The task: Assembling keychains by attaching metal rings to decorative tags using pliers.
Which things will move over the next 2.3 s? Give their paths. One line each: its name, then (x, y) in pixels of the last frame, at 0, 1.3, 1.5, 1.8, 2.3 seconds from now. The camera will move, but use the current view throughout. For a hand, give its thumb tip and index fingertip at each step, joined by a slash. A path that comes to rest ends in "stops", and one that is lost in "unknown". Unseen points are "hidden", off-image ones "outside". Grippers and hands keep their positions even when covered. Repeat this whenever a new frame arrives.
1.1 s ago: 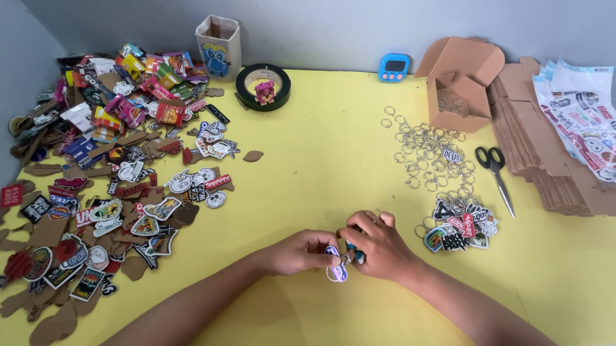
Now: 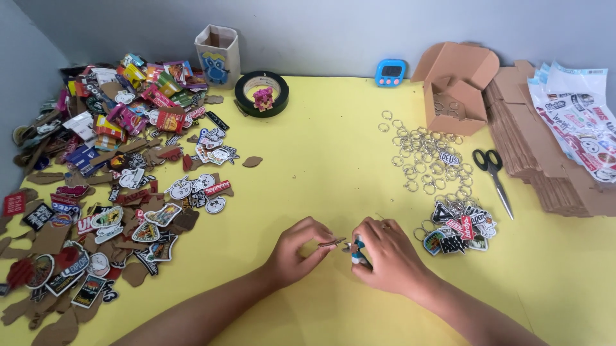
small blue-handled pliers: (356, 251) (367, 258) (365, 261) (362, 262) (359, 255)
left hand: (332, 247)/(329, 245) (340, 254)/(334, 253) (339, 251)/(338, 247) stops
right hand: (360, 259)/(359, 243) (347, 249)/(364, 252) (348, 246)/(363, 253) (347, 247)/(358, 255) (350, 253)/(356, 251)

